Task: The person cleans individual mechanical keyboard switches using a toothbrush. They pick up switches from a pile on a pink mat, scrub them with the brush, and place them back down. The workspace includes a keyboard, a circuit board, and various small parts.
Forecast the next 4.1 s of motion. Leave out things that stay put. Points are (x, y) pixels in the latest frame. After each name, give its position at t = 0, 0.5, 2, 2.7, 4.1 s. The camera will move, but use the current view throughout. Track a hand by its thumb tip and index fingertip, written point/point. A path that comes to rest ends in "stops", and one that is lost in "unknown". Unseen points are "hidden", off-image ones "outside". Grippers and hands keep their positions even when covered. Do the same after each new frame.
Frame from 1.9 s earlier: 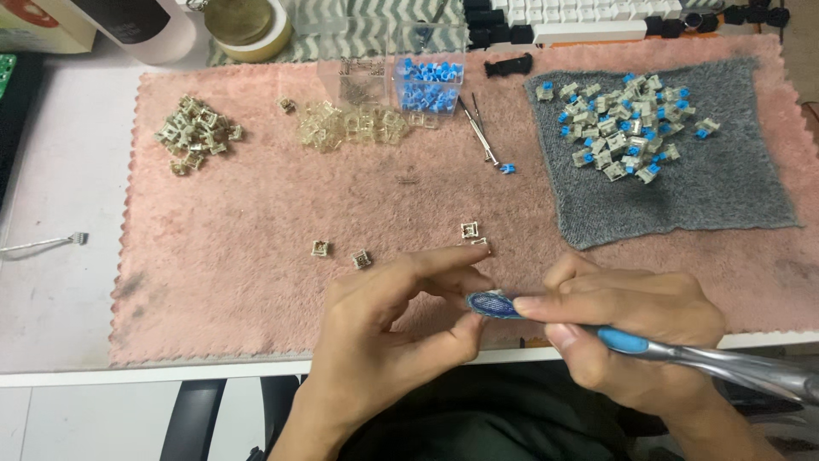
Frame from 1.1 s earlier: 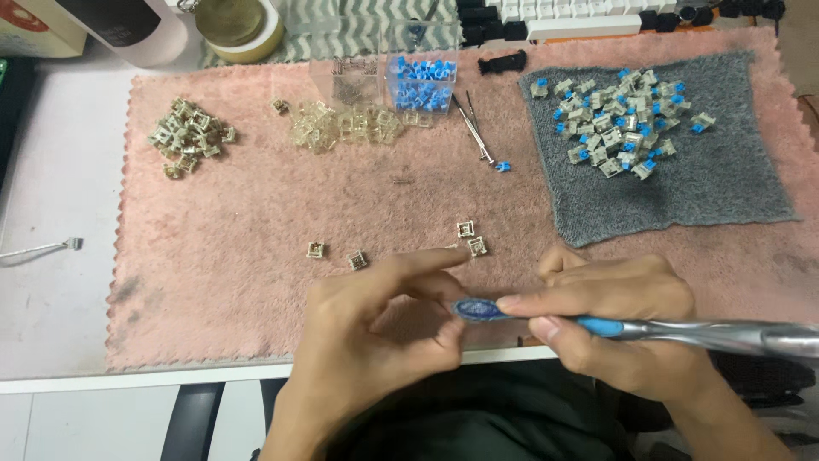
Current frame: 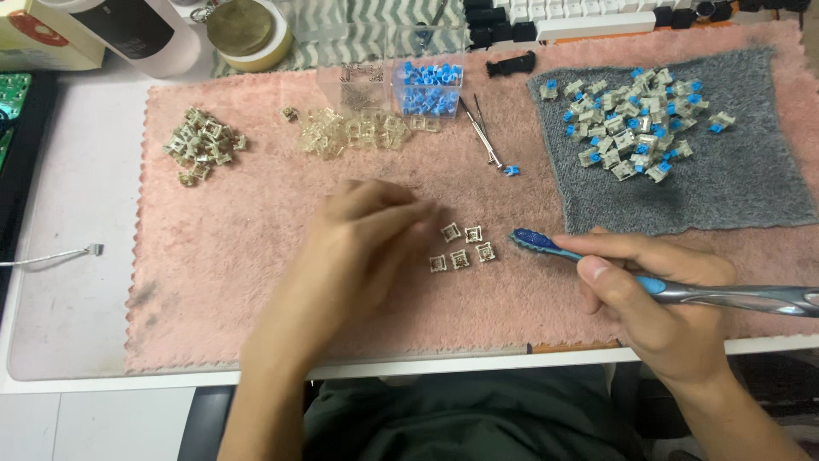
blue and gray toothbrush: (676, 292) (665, 297) (647, 374) (648, 375) (681, 389)
beige switch bottom housing: hidden (364, 274) hidden (503, 347) hidden
left hand: (429, 231)/(439, 210) (370, 290)/(376, 267) (504, 354)/(481, 303) (503, 370)/(494, 326) (526, 379)/(518, 335)
right hand: (588, 258)/(566, 236) (579, 257)/(560, 231) (547, 354)/(515, 328) (542, 354)/(519, 327) (564, 365)/(530, 333)

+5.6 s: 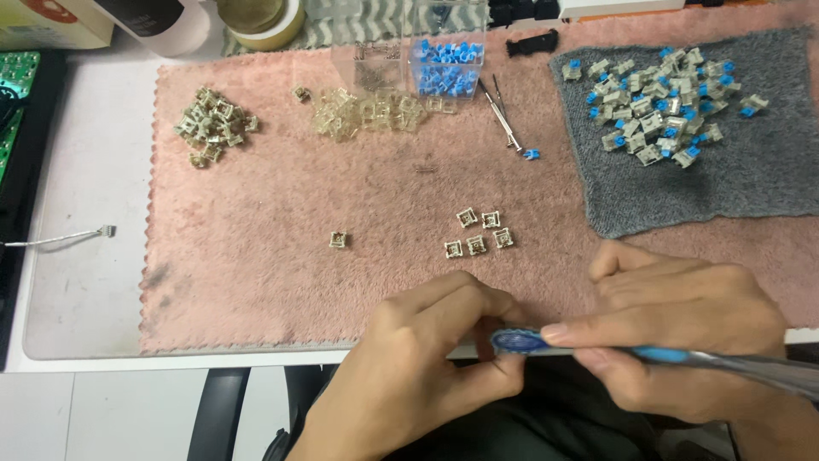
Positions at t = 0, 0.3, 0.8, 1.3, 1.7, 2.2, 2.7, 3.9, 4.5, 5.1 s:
blue and gray toothbrush: (691, 359) (675, 349) (683, 306) (661, 295) (662, 291) (652, 298) (647, 321) (640, 375) (659, 382) (645, 380)
beige switch bottom housing: hidden hidden (434, 252) (437, 238) (439, 228) (441, 217) stops
beige switch bottom housing: (338, 239) (338, 239) (338, 239) (338, 239) (338, 239) (338, 239) (419, 272) hidden hidden (484, 266)
left hand: (516, 349)/(525, 325) (509, 337)/(508, 321) (434, 266)/(442, 245) (430, 228)/(431, 232) (440, 230)/(452, 219) (349, 265)/(334, 192) (417, 296)/(393, 203) (494, 310)/(490, 268) (505, 318)/(476, 217) (477, 294)/(443, 210)
right hand: (555, 330)/(540, 330) (549, 329)/(533, 311) (576, 268)/(561, 240) (571, 260)/(555, 234) (576, 256)/(562, 233) (567, 264)/(549, 242) (564, 280)/(550, 255) (559, 330)/(534, 287) (568, 332)/(540, 288) (553, 326)/(540, 290)

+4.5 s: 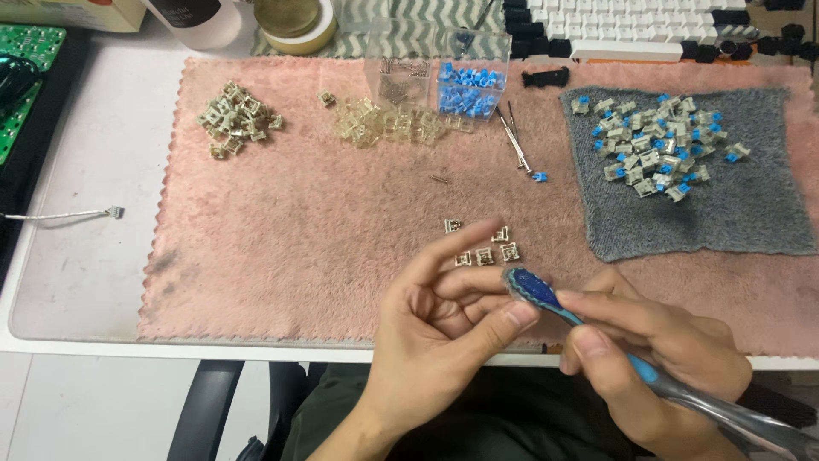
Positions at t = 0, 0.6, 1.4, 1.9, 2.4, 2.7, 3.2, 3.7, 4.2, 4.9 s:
blue and gray toothbrush: (663, 384) (652, 381) (665, 359) (676, 355) (691, 348) (679, 349) (697, 329) (682, 349) (654, 348) (648, 310)
beige switch bottom housing: hidden (498, 272) (509, 301) (524, 317) (521, 316) (521, 319) (500, 315) (478, 310) (457, 306) (434, 241)
left hand: (525, 317)/(499, 223) (497, 295)/(467, 216) (497, 317)/(500, 252) (525, 339)/(539, 269) (511, 332)/(531, 281) (522, 335)/(531, 280) (530, 337)/(522, 295) (512, 332)/(527, 295) (473, 311)/(469, 290) (436, 230)/(437, 223)
right hand: (579, 336)/(554, 294) (566, 329)/(556, 295) (558, 333)/(542, 314) (561, 339)/(542, 327) (574, 330)/(555, 319) (562, 331)/(545, 328) (591, 328)/(563, 313) (563, 328)/(545, 315) (550, 331)/(532, 307) (566, 286)/(546, 264)

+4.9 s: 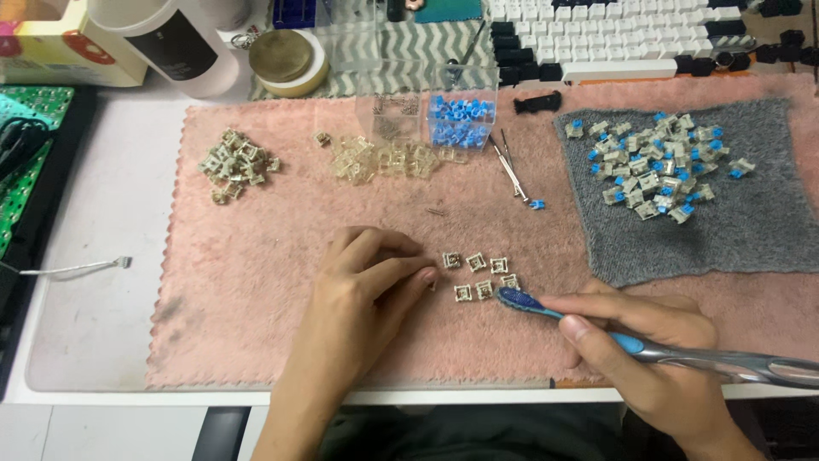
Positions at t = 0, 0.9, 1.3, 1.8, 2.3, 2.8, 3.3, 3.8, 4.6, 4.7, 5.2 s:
blue and gray toothbrush: (653, 351) (651, 338) (653, 345) (653, 344) (675, 321) (593, 315) (601, 319) (572, 294) (582, 275) (586, 274) (646, 253)
clear switch top housing: hidden hidden hidden (416, 173) (483, 232) hidden hidden hidden (435, 252) (433, 258) (397, 252)
left hand: (431, 273)/(432, 265) (368, 189)/(374, 160) (417, 170)/(420, 162) (435, 177)/(422, 168) (458, 242)/(483, 215) (476, 260)/(489, 237) (472, 258)/(484, 226) (463, 255)/(462, 226) (454, 263)/(452, 229) (456, 273)/(447, 235) (413, 260)/(404, 253)
right hand: (566, 325)/(546, 301) (577, 306)/(550, 285) (574, 314)/(551, 293) (575, 314)/(553, 292) (598, 264)/(586, 224) (525, 274)/(511, 238) (540, 301)/(514, 248) (512, 269)/(497, 225) (509, 261)/(489, 229) (511, 265)/(489, 234) (572, 219)/(547, 195)

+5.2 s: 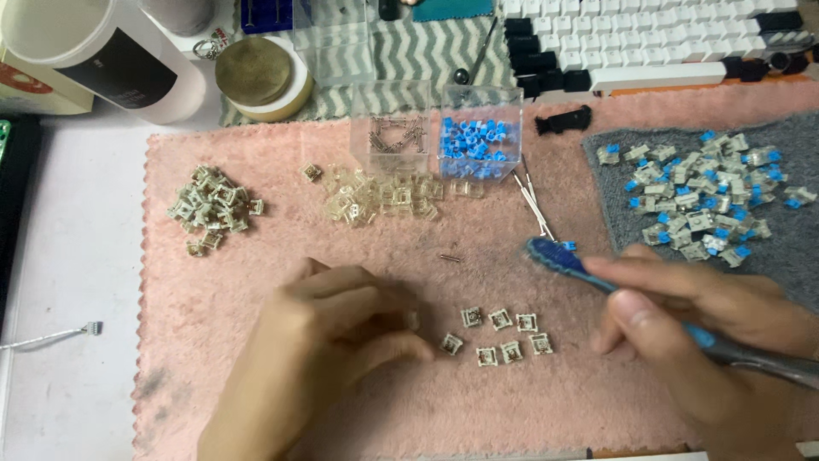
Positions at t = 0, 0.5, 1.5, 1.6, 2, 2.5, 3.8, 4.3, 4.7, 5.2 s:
blue and gray toothbrush: (723, 348) (686, 341) (658, 332) (658, 334) (678, 338) (697, 410) (685, 458) outside outside (720, 420)
clear switch top housing: hidden hidden hidden hidden (405, 292) (497, 303) (482, 311) (468, 307) (473, 298) (479, 287)
left hand: (433, 350)/(420, 335) (418, 348)/(375, 296) (396, 283)/(414, 243) (399, 283)/(416, 253) (419, 291)/(405, 298) (482, 316)/(489, 290) (481, 332)/(497, 283) (468, 342)/(489, 276) (485, 355)/(514, 292) (468, 319)/(473, 276)
right hand: (623, 291)/(589, 255) (600, 292)/(570, 255) (577, 270)/(562, 242) (572, 277)/(558, 247) (588, 278)/(564, 251) (595, 341)/(568, 290) (573, 386)/(538, 332) (566, 390)/(538, 343) (546, 391)/(530, 351) (600, 340)/(562, 294)

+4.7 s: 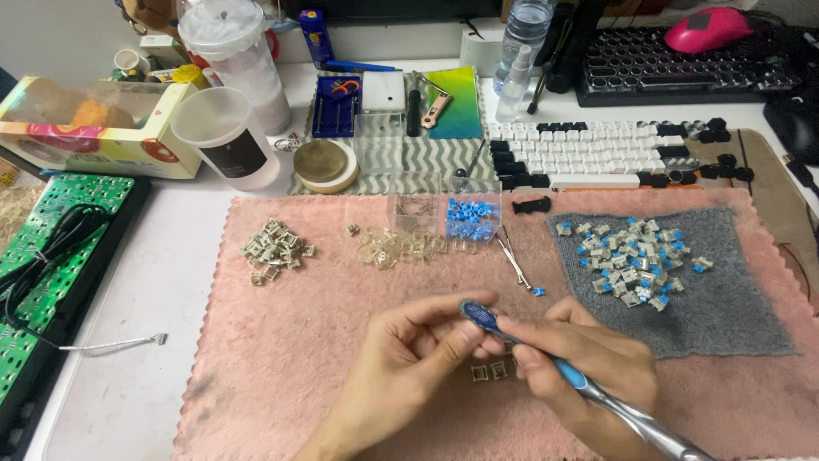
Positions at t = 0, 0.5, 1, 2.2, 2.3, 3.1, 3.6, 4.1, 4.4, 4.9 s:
blue and gray toothbrush: (590, 389) (623, 368) (623, 377) (604, 394) (591, 412) (631, 376) (614, 378) (609, 352) (607, 353) (582, 363)
clear switch top housing: (470, 305) (473, 301) (482, 327) hidden hidden (473, 339) (456, 340) (406, 333) stops
left hand: (478, 333)/(496, 298) (466, 320)/(470, 294) (482, 344)/(465, 286) (466, 397)/(497, 310) (469, 403)/(497, 315) (467, 355)/(460, 284) (461, 356)/(464, 294) (415, 364)/(419, 326) (355, 290)/(377, 271) (376, 272)/(362, 256)
right hand: (517, 355)/(506, 324) (550, 324)/(526, 296) (547, 348)/(519, 323) (516, 381)/(493, 367) (505, 398)/(479, 387) (545, 359)/(516, 342) (528, 360)/(504, 340) (538, 328)/(517, 307) (535, 328)/(515, 309) (513, 337)/(488, 316)

